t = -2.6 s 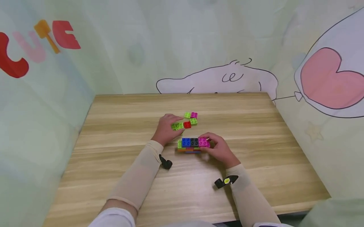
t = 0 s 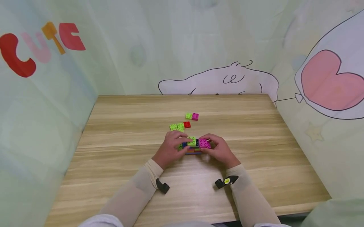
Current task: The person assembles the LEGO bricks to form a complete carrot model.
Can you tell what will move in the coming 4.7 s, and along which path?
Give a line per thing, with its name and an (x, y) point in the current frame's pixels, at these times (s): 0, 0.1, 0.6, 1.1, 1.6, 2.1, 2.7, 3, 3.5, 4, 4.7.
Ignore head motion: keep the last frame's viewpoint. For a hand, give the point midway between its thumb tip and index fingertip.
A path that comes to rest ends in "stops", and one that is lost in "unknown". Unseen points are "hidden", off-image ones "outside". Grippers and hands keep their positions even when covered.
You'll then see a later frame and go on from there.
magenta square brick: (195, 117) (195, 117) (195, 117) (195, 117) (196, 118) (208, 130) (203, 139) (199, 140) stops
right hand: (193, 144) (193, 144) (199, 127) (189, 116) (188, 119) (201, 130) (196, 140) (192, 141) stops

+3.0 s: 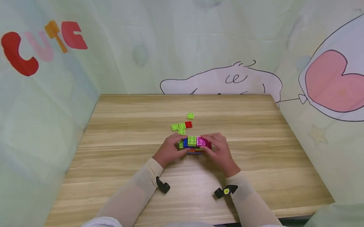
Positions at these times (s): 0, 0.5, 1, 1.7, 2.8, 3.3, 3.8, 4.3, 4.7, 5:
lime green square brick: (175, 127) (175, 127) (175, 127) (175, 127) (189, 138) stops
right hand: (194, 141) (193, 142) (192, 142) (193, 141) (193, 141) (193, 140) (194, 141) (203, 125) (187, 117) (184, 121)

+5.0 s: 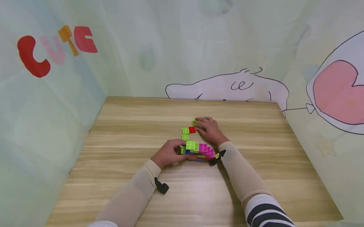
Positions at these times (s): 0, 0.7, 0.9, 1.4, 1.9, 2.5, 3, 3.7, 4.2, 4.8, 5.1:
lime green square brick: (195, 122) (213, 131) (208, 136) (199, 143) stops
lime green square brick: (185, 137) (185, 137) (185, 137) (185, 137) (185, 137) (185, 137) (185, 137) (195, 131) (208, 144) stops
left hand: (183, 151) (184, 150) (184, 149) (183, 149) (183, 149) (183, 149) (178, 136) (188, 133) (200, 147) stops
right hand: (188, 125) (205, 131) (201, 138) (192, 146) (192, 147) (191, 147) (193, 144) (193, 150) stops

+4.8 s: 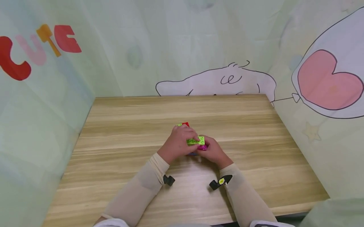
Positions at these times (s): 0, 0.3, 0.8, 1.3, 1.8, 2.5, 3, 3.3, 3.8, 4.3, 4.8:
lime green square brick: (179, 125) (179, 125) (179, 125) (177, 129) (175, 127) (178, 139) stops
left hand: (192, 143) (191, 141) (171, 127) (172, 130) (169, 128) (172, 141) (173, 142) (173, 142) (174, 138) (177, 146) (175, 147)
right hand: (187, 146) (187, 146) (186, 146) (185, 146) (185, 146) (186, 146) (186, 146) (186, 146) (186, 146) (199, 124) (177, 127)

